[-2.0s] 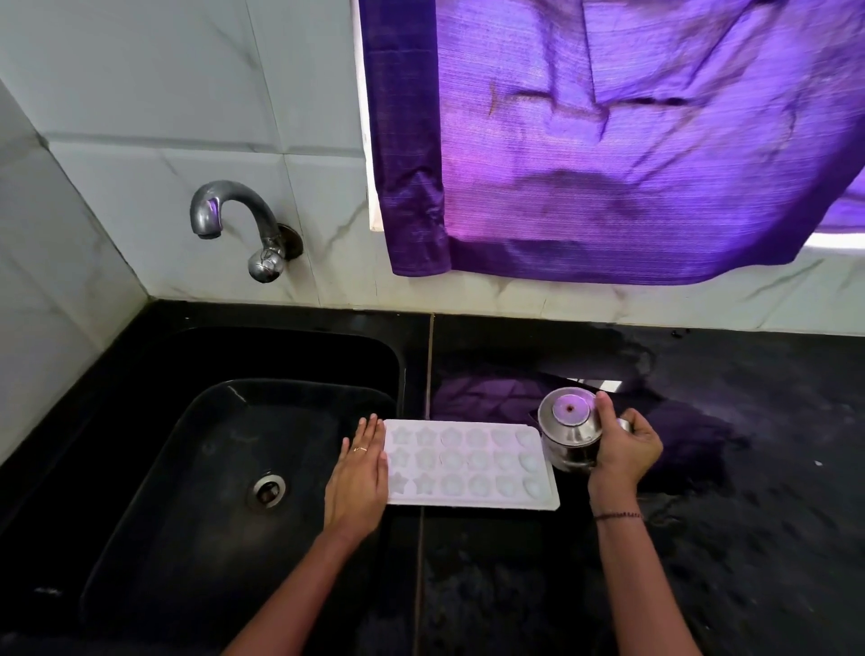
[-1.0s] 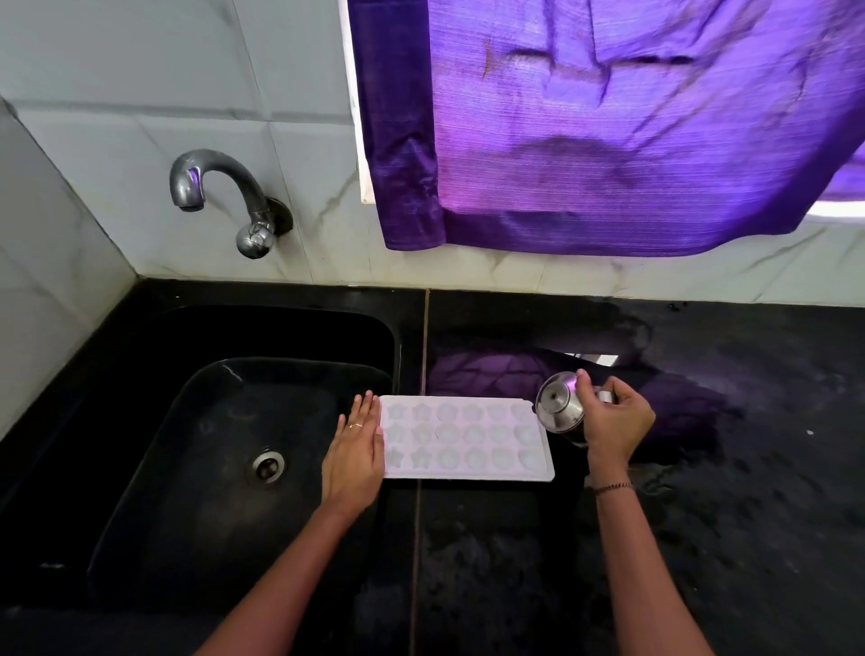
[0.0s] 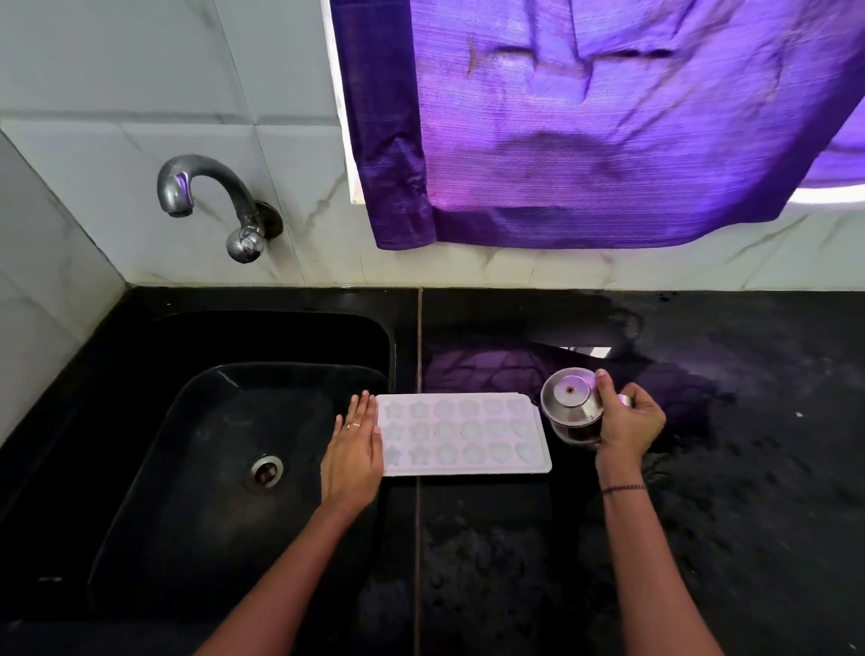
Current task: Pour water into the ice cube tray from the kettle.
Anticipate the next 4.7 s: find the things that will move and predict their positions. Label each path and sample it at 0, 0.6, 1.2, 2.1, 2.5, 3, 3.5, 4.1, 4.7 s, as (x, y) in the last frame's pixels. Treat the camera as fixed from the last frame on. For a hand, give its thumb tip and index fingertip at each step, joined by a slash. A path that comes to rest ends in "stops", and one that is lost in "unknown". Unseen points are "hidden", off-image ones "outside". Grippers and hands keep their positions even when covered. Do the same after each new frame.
small steel kettle with lid: (574, 406) (566, 418) (571, 417) (544, 408) (541, 407) (552, 400) (524, 402) stops
right hand: (595, 371)/(617, 408) (580, 384)/(606, 423) (586, 382)/(610, 422) (552, 373)/(577, 407) (551, 373)/(574, 408) (574, 365)/(597, 404) (536, 362)/(566, 399) (519, 367)/(545, 402) (530, 362)/(557, 400)

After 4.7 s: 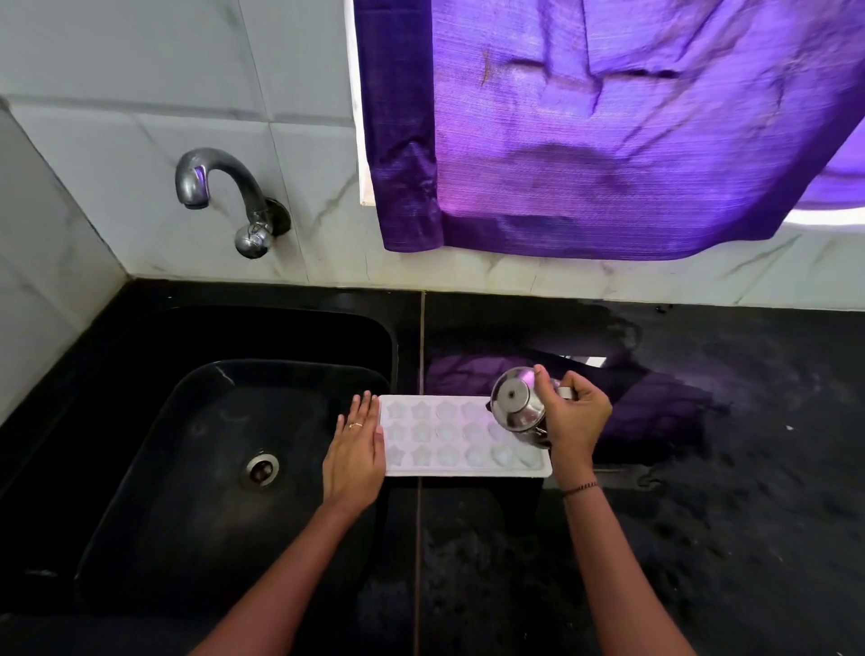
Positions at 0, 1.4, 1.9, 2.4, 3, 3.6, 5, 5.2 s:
small steel kettle with lid: (523, 404) (495, 401) (499, 399) (495, 396) (465, 397) (469, 396) (441, 395) (437, 395)
right hand: (535, 367)/(562, 405) (497, 368)/(529, 397) (510, 362)/(538, 397) (511, 359)/(535, 394) (468, 362)/(499, 395) (473, 362)/(502, 392) (446, 359)/(477, 389) (436, 361)/(470, 391)

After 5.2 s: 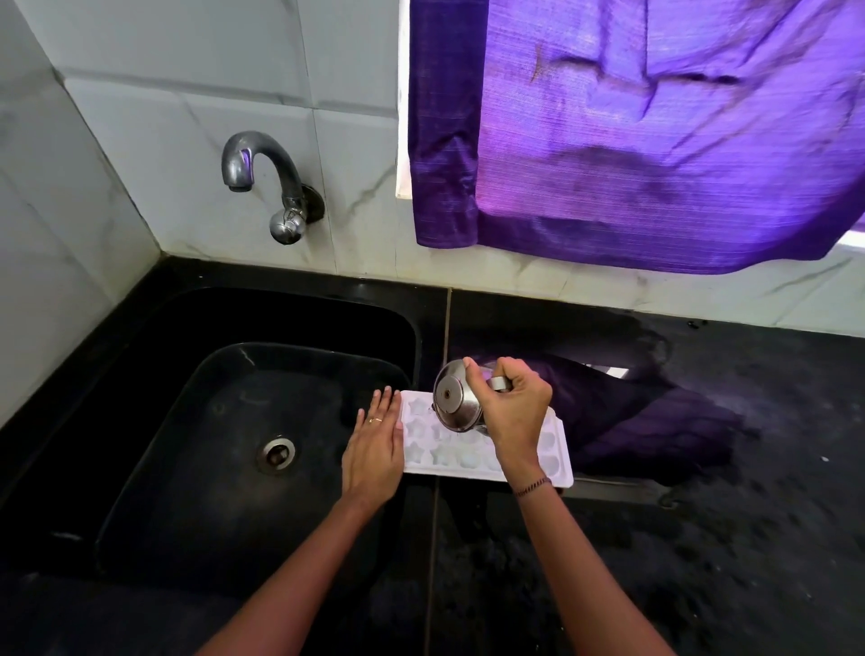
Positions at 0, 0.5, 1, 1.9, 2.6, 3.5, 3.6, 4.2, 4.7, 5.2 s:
small steel kettle with lid: (465, 396) (463, 393) (473, 395) (458, 426) (463, 424) (485, 441) (484, 441) (488, 441) (500, 436) (506, 440)
right hand: (466, 361)/(499, 395) (464, 358)/(493, 391) (489, 357)/(514, 395) (457, 390)/(494, 423) (469, 389)/(503, 425) (491, 406)/(517, 440) (487, 407)/(517, 440) (486, 408)/(518, 443) (514, 398)/(544, 439) (514, 406)/(541, 445)

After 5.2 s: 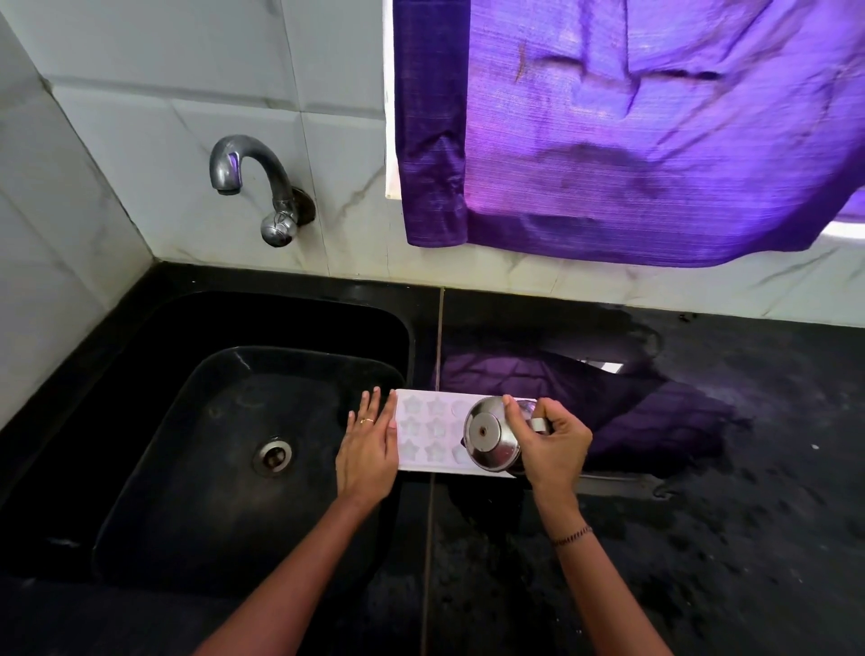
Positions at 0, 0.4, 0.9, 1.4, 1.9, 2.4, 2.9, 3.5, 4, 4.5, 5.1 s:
small steel kettle with lid: (497, 434) (503, 435) (505, 433) (524, 428) (542, 435) (542, 438) (543, 436) (565, 437) (565, 439) (565, 438) (599, 443)
right hand: (505, 401)/(532, 439) (504, 405)/(541, 436) (503, 404)/(536, 435) (540, 392)/(570, 435) (551, 401)/(582, 440) (541, 409)/(579, 441) (545, 405)/(580, 440) (576, 402)/(604, 444) (566, 411)/(598, 448) (568, 408)/(598, 446) (614, 408)/(643, 454)

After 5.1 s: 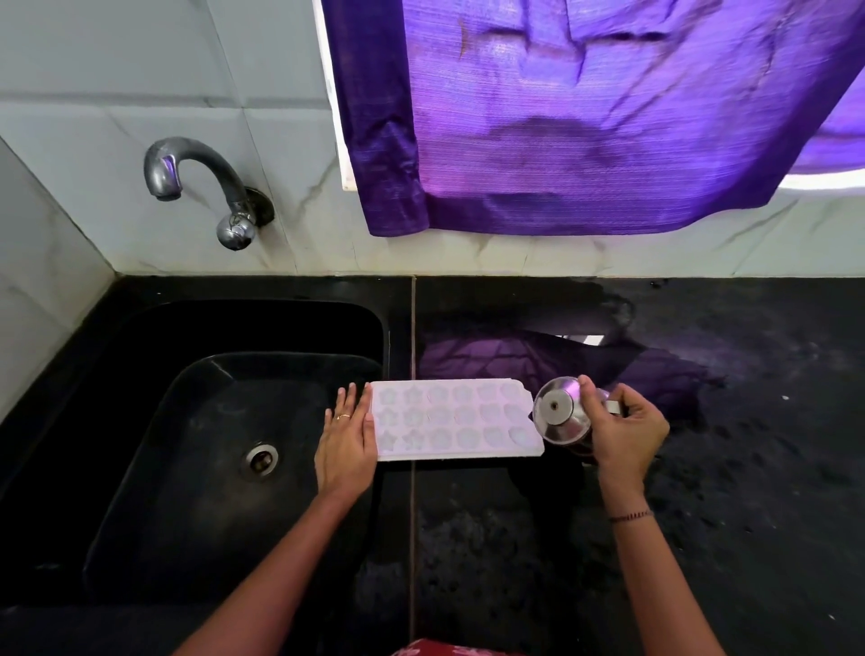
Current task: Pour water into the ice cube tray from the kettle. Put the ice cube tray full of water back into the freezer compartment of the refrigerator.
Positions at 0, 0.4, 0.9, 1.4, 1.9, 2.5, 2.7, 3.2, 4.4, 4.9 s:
white ice cube tray: (450, 419) (450, 419) (450, 419) (450, 419) (450, 419) (450, 419) (450, 419) (450, 419) (450, 418) (409, 430)
small steel kettle with lid: (569, 415) (566, 415) (566, 417) (547, 407) (468, 382) (444, 329) stops
left hand: (366, 415)/(362, 384) (366, 416)/(362, 384) (367, 413)/(361, 383) (408, 384)/(390, 354) (442, 361)/(451, 357) (431, 308)/(432, 308) (429, 311)/(431, 307) (423, 307)/(412, 299) (370, 426)/(367, 421) (320, 448)/(318, 441)
right hand: (581, 379)/(609, 421) (568, 386)/(598, 422) (562, 391)/(592, 421) (567, 371)/(591, 415) (494, 346)/(509, 378) (458, 303)/(453, 299) (457, 305)/(454, 301) (466, 297)/(483, 294) (531, 418)/(528, 415) (493, 416)/(490, 412)

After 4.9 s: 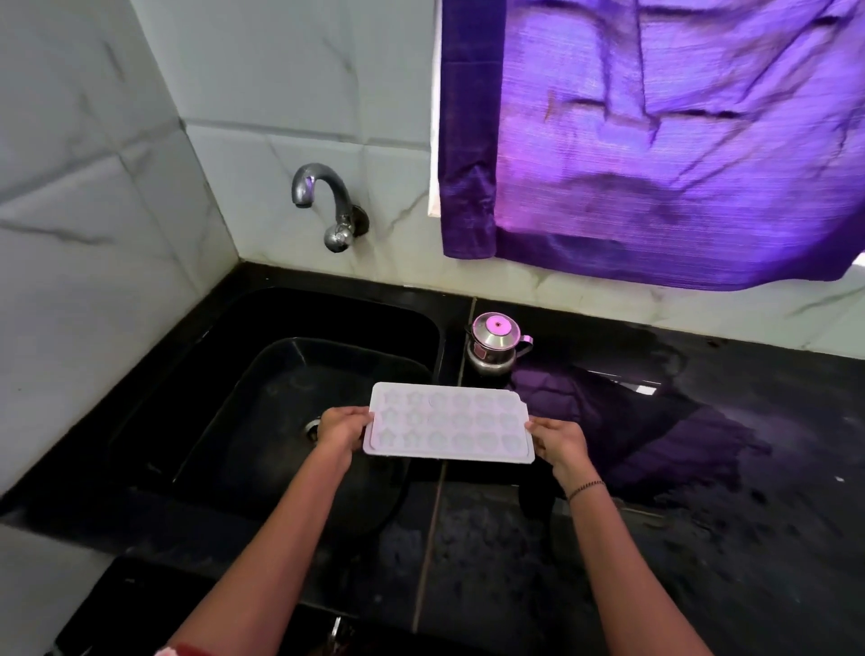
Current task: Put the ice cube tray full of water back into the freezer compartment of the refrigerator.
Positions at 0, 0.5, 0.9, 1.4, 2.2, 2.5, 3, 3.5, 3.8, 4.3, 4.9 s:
white ice cube tray: (449, 422) (351, 455) (215, 535) outside outside outside hidden hidden hidden hidden hidden
left hand: (373, 421)/(372, 416) (250, 457)/(263, 460) (91, 598)/(101, 583) outside outside unknown
right hand: (525, 428)/(524, 426) (436, 433)/(431, 434) (318, 483)/(321, 477) (135, 569)/(136, 563) outside outside outside unknown

